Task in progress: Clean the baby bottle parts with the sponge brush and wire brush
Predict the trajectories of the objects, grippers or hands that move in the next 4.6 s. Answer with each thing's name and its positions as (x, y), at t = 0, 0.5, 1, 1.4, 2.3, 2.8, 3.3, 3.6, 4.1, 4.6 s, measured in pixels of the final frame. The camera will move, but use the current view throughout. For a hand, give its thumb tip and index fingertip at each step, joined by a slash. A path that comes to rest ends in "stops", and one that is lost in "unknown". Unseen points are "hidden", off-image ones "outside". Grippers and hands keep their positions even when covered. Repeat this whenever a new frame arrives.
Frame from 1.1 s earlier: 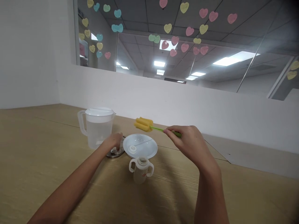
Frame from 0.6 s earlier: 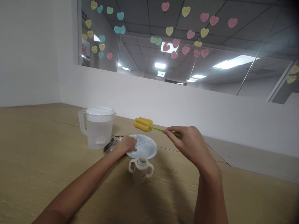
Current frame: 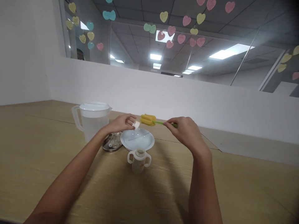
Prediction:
yellow sponge brush with green handle: (157, 122) (149, 122) (147, 118) (146, 124) (160, 117) (153, 117) (162, 114) stops
white bottle collar ring: (136, 124) (132, 116) (133, 113) (132, 121) (126, 119) (127, 120) (119, 132) (113, 138) hidden hidden
left hand: (136, 129)/(137, 121) (132, 115)/(136, 115) (135, 121)/(136, 109) (132, 127)/(137, 116) (127, 126)/(127, 101) (128, 126)/(128, 104) (120, 135)/(118, 132) (119, 137)/(110, 137) (116, 146)/(116, 141) (118, 148)/(120, 142)
right hand: (166, 123)/(165, 128) (162, 125)/(158, 129) (162, 119)/(159, 125) (159, 124)/(159, 132) (167, 119)/(166, 125) (163, 120)/(161, 126) (172, 117)/(171, 122) stops

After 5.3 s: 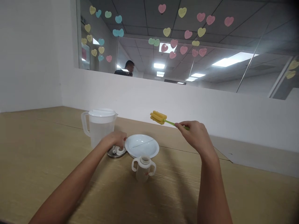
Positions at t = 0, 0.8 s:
left hand: (123, 150)/(127, 142) (141, 174)/(153, 158)

